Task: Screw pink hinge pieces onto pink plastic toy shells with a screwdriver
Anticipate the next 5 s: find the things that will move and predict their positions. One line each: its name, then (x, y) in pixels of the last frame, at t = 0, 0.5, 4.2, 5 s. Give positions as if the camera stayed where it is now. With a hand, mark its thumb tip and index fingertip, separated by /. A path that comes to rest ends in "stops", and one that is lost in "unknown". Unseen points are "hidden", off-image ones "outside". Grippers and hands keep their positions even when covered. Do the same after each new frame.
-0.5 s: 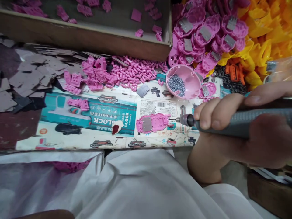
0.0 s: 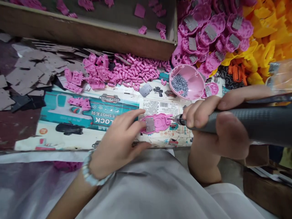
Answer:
gray electric screwdriver: (237, 123) (243, 122) outside outside
left hand: (143, 139)/(142, 129) (150, 132)/(148, 130) outside (109, 155)/(112, 154)
right hand: (214, 111)/(231, 108) (234, 122)/(247, 115) unknown

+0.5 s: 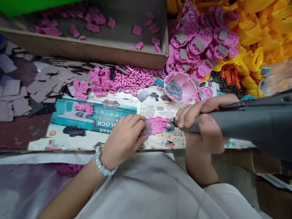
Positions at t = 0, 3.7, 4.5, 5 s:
gray electric screwdriver: (233, 123) outside stops
pink toy shell with gray plate: hidden (211, 106) (211, 106) (162, 135)
left hand: (147, 134)/(145, 131) outside (108, 153)/(110, 153) (109, 129)/(122, 118)

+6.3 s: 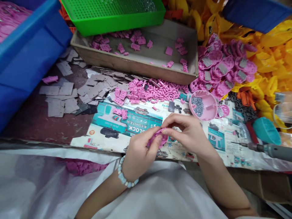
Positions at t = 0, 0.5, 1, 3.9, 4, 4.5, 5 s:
gray electric screwdriver: (278, 152) (278, 152) (278, 152) outside outside hidden hidden
pink toy shell with gray plate: (157, 139) (149, 146) (143, 146) (175, 135) stops
small pink hinge piece: hidden hidden (167, 120) (189, 137) stops
left hand: (159, 135)/(165, 130) (147, 141)/(153, 143) (145, 137)/(149, 138) (204, 112)/(203, 117) (203, 125)/(204, 130) (194, 147)/(193, 144) (178, 142)/(178, 137)
right hand: (162, 130)/(162, 130) (139, 107)/(135, 107) (164, 118)/(162, 118) outside outside unknown

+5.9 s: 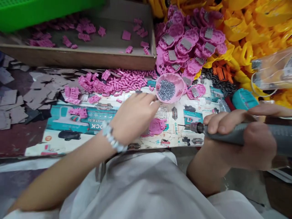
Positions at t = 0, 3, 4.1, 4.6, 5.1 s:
gray electric screwdriver: (249, 134) (204, 137) stops
pink toy shell with gray plate: hidden hidden (103, 133) (123, 125) (131, 131)
left hand: (154, 110)/(155, 111) (108, 185)/(117, 163) (101, 125)/(108, 121) (127, 136)/(123, 131) (134, 130)/(139, 127)
right hand: (245, 126)/(259, 114) (183, 95)/(186, 83) (117, 105)/(118, 106) (136, 99)/(141, 101) (139, 105)/(143, 106)

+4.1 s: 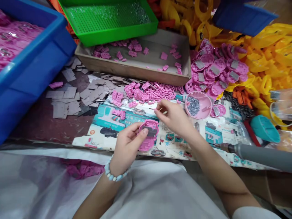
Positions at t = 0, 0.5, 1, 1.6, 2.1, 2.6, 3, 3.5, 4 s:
pink toy shell with gray plate: (148, 135) (164, 131) (172, 138) (169, 133) (161, 140) (136, 143) (132, 142) (164, 135) (168, 139)
small pink hinge piece: hidden hidden hidden hidden hidden hidden (146, 112) (178, 127) (169, 125)
left hand: (149, 128)/(151, 125) (164, 141)/(160, 136) (174, 137)/(176, 135) (168, 133)/(173, 128) (164, 137)/(169, 134) (139, 137)/(145, 136) (131, 133)/(134, 131) (165, 122)/(163, 123) (168, 126)/(170, 120)
right hand: (156, 112)/(158, 113) (182, 111)/(183, 113) (183, 117)/(187, 118) (178, 133)/(176, 134) (172, 135)/(170, 139) (140, 130)/(140, 130) (147, 114)/(142, 113) (183, 128)/(185, 124) (176, 131)/(174, 130)

